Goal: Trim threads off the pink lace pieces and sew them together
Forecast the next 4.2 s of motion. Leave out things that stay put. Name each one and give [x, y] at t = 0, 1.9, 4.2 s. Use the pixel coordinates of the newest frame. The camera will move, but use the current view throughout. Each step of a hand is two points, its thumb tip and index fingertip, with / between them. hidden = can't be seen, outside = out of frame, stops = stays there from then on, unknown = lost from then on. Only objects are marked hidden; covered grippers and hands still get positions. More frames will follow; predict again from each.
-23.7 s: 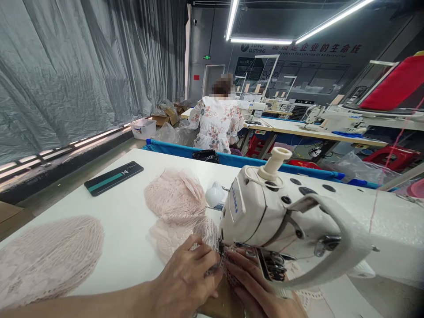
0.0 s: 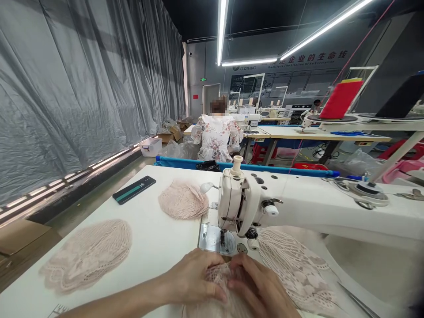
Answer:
pink lace piece: [217, 292] [223, 264] [216, 237]
left hand: [230, 297]/[222, 283] [220, 244]/[215, 242] [224, 264]/[221, 256]
right hand: [233, 274]/[233, 275] [234, 254]/[229, 241] [228, 283]/[227, 250]

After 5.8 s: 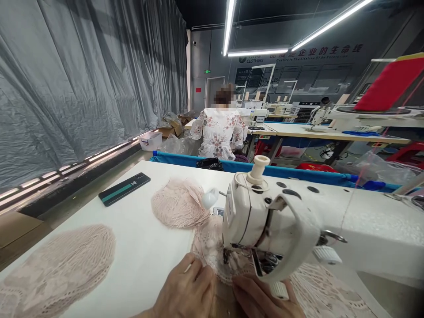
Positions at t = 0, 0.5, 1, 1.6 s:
pink lace piece: [217, 250] [221, 240] [214, 249] outside
left hand: [210, 281]/[214, 279] [209, 252]/[216, 253] [205, 267]/[202, 279] outside

